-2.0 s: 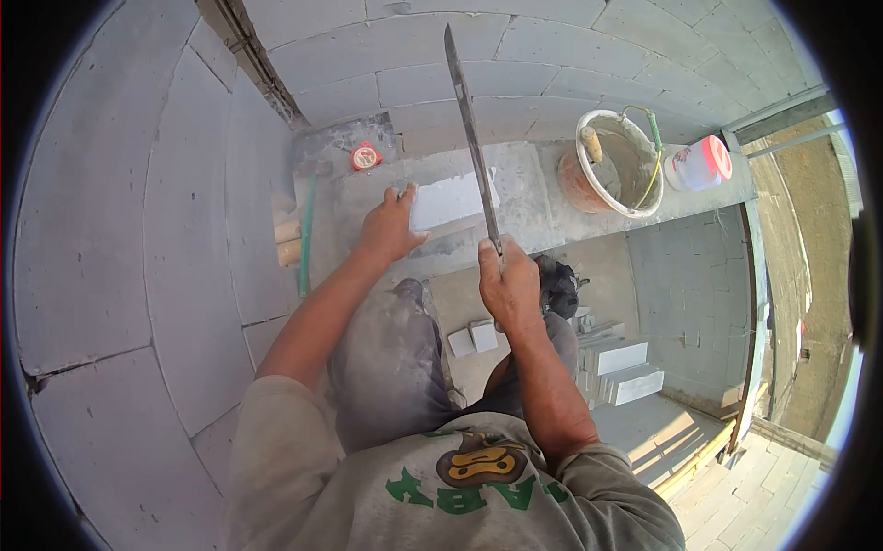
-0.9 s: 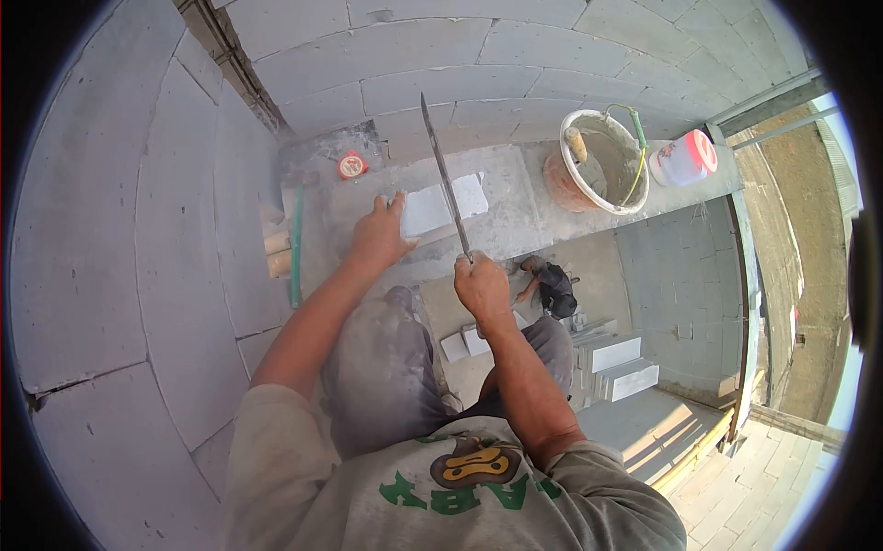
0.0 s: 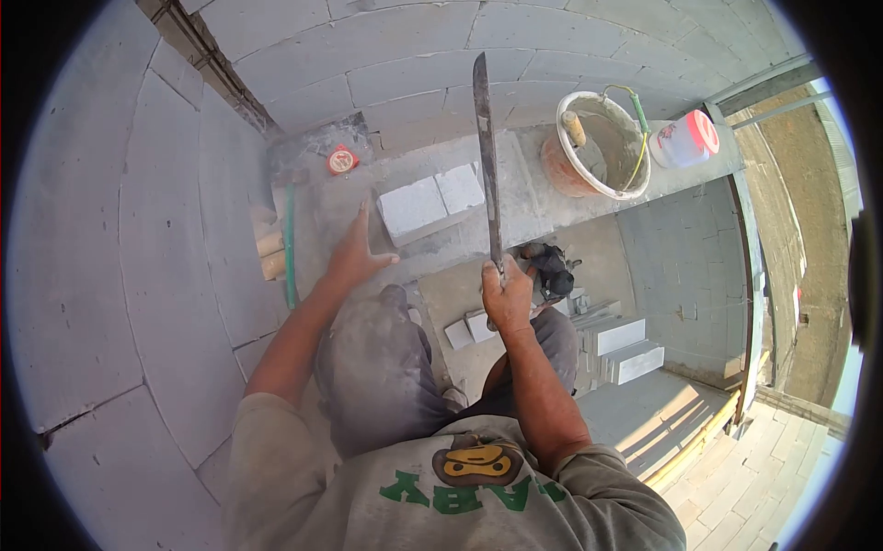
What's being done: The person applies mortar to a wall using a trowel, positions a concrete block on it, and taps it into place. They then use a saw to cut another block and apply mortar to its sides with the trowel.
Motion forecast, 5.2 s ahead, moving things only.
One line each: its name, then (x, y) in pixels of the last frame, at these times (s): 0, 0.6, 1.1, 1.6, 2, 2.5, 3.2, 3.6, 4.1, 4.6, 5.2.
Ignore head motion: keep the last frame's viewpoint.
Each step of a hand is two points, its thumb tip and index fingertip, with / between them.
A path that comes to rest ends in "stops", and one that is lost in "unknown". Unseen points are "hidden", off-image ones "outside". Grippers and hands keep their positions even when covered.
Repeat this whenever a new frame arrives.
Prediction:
long machete: (490, 172) (490, 234) (506, 251) (511, 202) (438, 189) (431, 192) (442, 169) (429, 196) (429, 184) (441, 168) (443, 180)
left hand: (396, 257)/(365, 198) (373, 201)/(395, 241) (404, 202)/(386, 191) (394, 226)/(372, 177) (390, 250)/(362, 198) (394, 244)/(369, 194) (394, 242)/(369, 193) (395, 245)/(370, 197) (404, 238)/(379, 186) (407, 224)/(388, 173) (408, 226)/(389, 171)
right hand: (487, 265)/(493, 272) (496, 292)/(499, 302) (508, 296)/(509, 306) (503, 291)/(508, 294) (450, 267)/(460, 272) (452, 250)/(447, 271) (467, 246)/(456, 275) (456, 257)/(453, 278) (459, 247)/(456, 272) (469, 234)/(462, 261) (468, 240)/(464, 269)

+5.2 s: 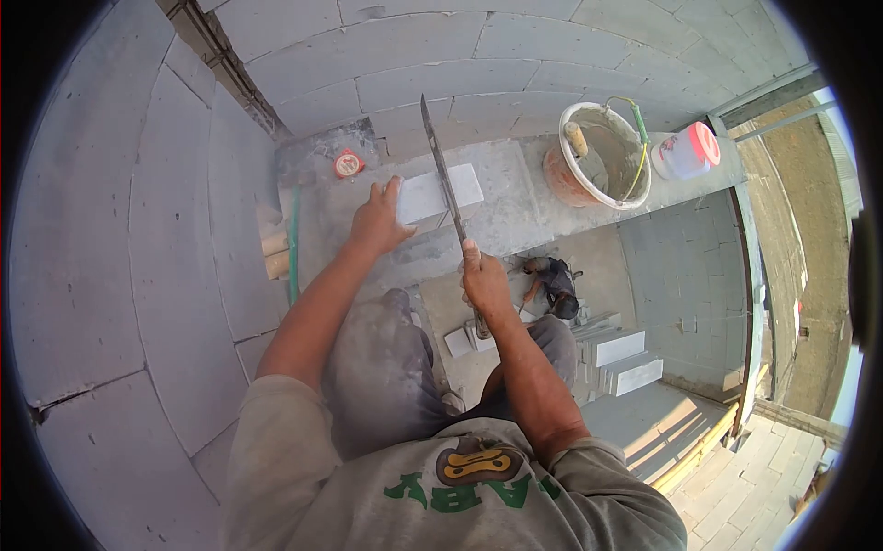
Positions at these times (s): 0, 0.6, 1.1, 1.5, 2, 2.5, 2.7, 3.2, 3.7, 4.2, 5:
long machete: (447, 186) (445, 186) (811, 236) (459, 166) (620, 118) (507, 155) (528, 195) (408, 209) (414, 236) (476, 173) (401, 252)
large white concrete block: (429, 197) (423, 199) (418, 201) (420, 200) (419, 202) (414, 202) (387, 209) (371, 232) (375, 228) (350, 233) (333, 268)
left hand: (411, 229)/(395, 175) (406, 233)/(380, 188) (406, 234)/(379, 189) (406, 233)/(382, 191) (407, 235)/(381, 191) (404, 232)/(380, 189) (381, 241)/(355, 197) (364, 262)/(331, 218) (369, 260)/(340, 214) (338, 259)/(311, 232) (323, 270)/(298, 255)
right hand: (469, 245)/(465, 273) (467, 244)/(465, 273) (772, 276)/(660, 152) (478, 232)/(470, 259) (553, 256)/(519, 221) (511, 244)/(501, 262) (526, 267)/(512, 285) (448, 273)/(449, 288) (440, 278)/(446, 304) (487, 257)/(489, 265) (464, 199)/(451, 161)

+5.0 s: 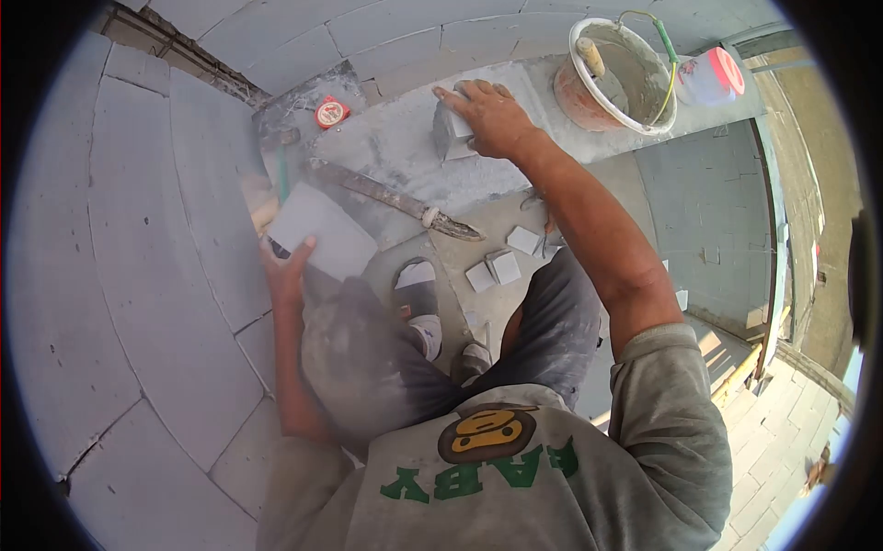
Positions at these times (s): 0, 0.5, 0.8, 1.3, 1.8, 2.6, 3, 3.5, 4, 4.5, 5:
large white concrete block: (323, 233) (327, 228) (327, 226) (334, 224) (326, 218) (326, 220) (323, 224) (335, 211) (342, 210) (319, 189) (341, 190)
small white concrete block piece: (454, 128) (534, 223) hidden hidden hidden hidden hidden hidden hidden hidden hidden
orange mortar bucket with white rim: (617, 79) (617, 79) (617, 79) (617, 79) (617, 79) (617, 79) (620, 76) (572, 102) (552, 108) stops
wooden-handled trowel: (597, 70) (597, 70) (597, 70) (597, 70) (597, 70) (597, 70) (597, 70) (597, 70) (518, 123) (553, 132) (545, 106)
left hand: (311, 238)/(283, 225) (311, 224)/(286, 211) (309, 223)/(285, 210) (317, 217)/(297, 206) (298, 202)/(286, 198) (314, 223)/(285, 215) (313, 232)/(284, 219) (331, 216)/(298, 203) (343, 210)/(304, 195) (264, 199)/(280, 198) (299, 191)/(304, 197)
right hand: (465, 132)/(443, 89) (536, 234)/(563, 184) (707, 244)/(745, 165) (482, 362)/(489, 338) (518, 291)/(533, 280) (600, 71)/(579, 84) (621, 92)/(595, 91) (541, 135)/(526, 133) (536, 110)/(549, 125) (540, 148)/(552, 142) (556, 138)/(557, 130)

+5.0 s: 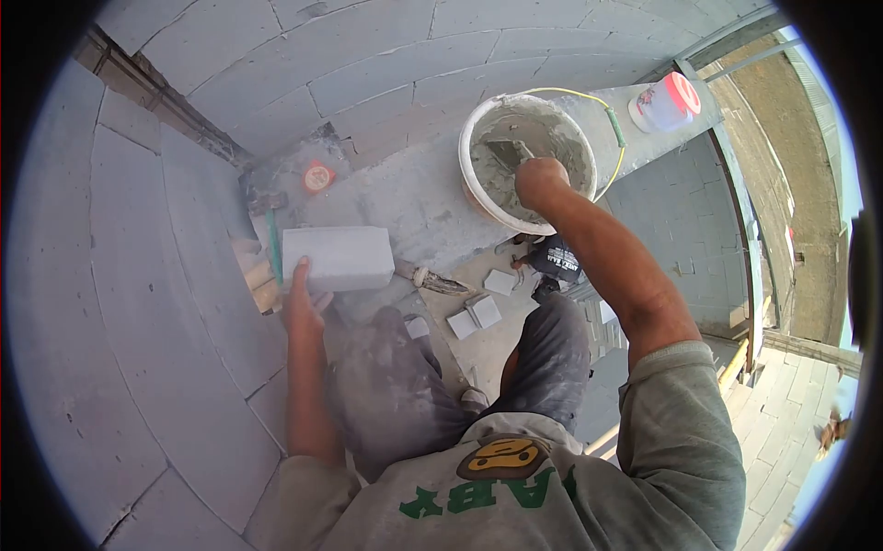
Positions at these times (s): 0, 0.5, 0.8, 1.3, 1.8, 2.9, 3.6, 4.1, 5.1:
large white concrete block: (338, 258) (348, 261) (345, 258) (330, 224) (370, 239) (360, 228) stops
wooden-handled trowel: (517, 160) (524, 176) (538, 183) (505, 196) (427, 209) (403, 241) (436, 271) (446, 278) (427, 216)
left hand: (301, 260)/(301, 264) (315, 274)/(316, 278) (316, 282)/(315, 282) (295, 264)/(315, 256) (334, 252)/(367, 256) (323, 269)/(372, 274) (330, 262)/(365, 265) (338, 264)/(367, 261) (331, 266)/(374, 266)
right hand: (533, 194)/(533, 186) (555, 205)/(548, 189) (580, 228)/(573, 215) (520, 269)/(521, 251) (433, 270)/(443, 248) (431, 283)/(429, 268) (462, 302)/(455, 282) (471, 307)/(465, 286) (425, 233)/(442, 242)

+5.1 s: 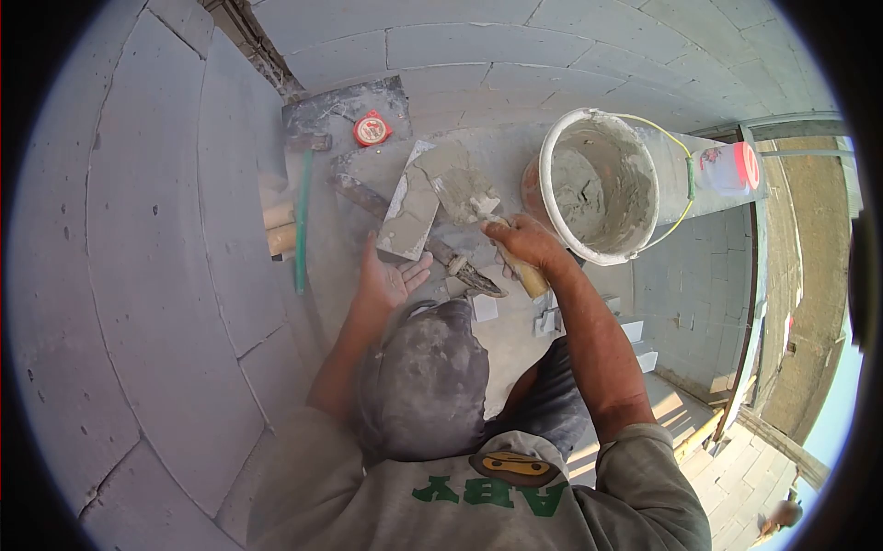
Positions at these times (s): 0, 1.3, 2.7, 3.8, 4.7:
large white concrete block: (413, 201) (401, 190) (387, 196) (304, 188) (348, 170)
wooden-handled trowel: (477, 204) (545, 181) (491, 179) (586, 199) (655, 214)
left hand: (368, 231)/(411, 242) (328, 218)/(389, 206) (344, 222)/(394, 204) (278, 243)/(322, 212) (283, 229)/(342, 199)
right hand: (485, 227)/(497, 240) (632, 207)/(604, 259) (500, 265)/(519, 246) (584, 225)/(593, 221) (641, 296)/(641, 275)

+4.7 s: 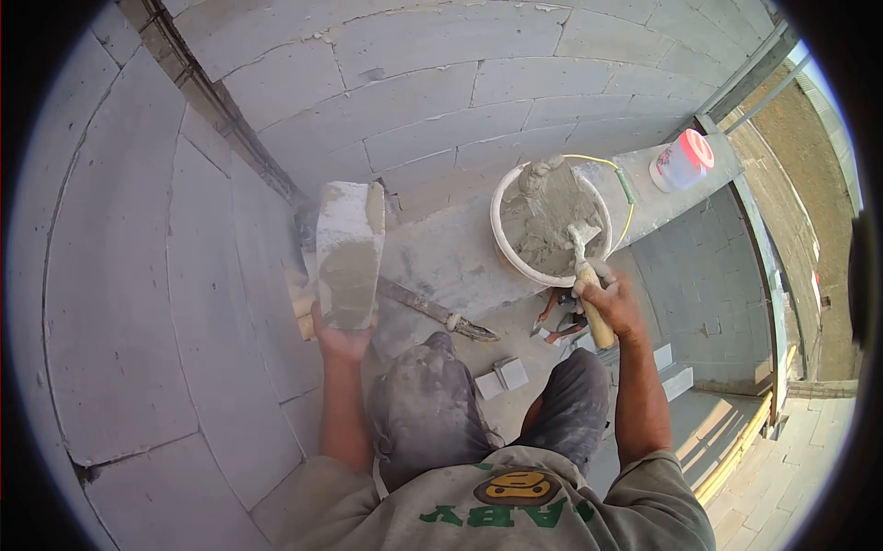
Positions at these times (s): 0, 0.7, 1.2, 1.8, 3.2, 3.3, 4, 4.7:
large white concrete block: (349, 253) (393, 265) (377, 272) (384, 274) (365, 273) (373, 271) (360, 268) (368, 270)
wooden-handled trowel: (568, 223) (481, 243) (483, 271) (469, 256) (478, 212) (458, 197) (483, 248) (499, 233)
left hand: (309, 298)/(348, 275) (342, 291)/(373, 276) (328, 301)/(353, 289) (326, 303)/(346, 291) (319, 306)/(346, 293) (325, 305)/(358, 291) (325, 306)/(362, 290) (312, 307)/(335, 293)
right hand: (577, 288)/(578, 275) (513, 307)/(519, 287) (519, 335)/(523, 313) (491, 329)/(499, 305) (494, 300)/(501, 272) (468, 287)/(477, 259) (490, 325)/(497, 301) (518, 313)/(521, 286)

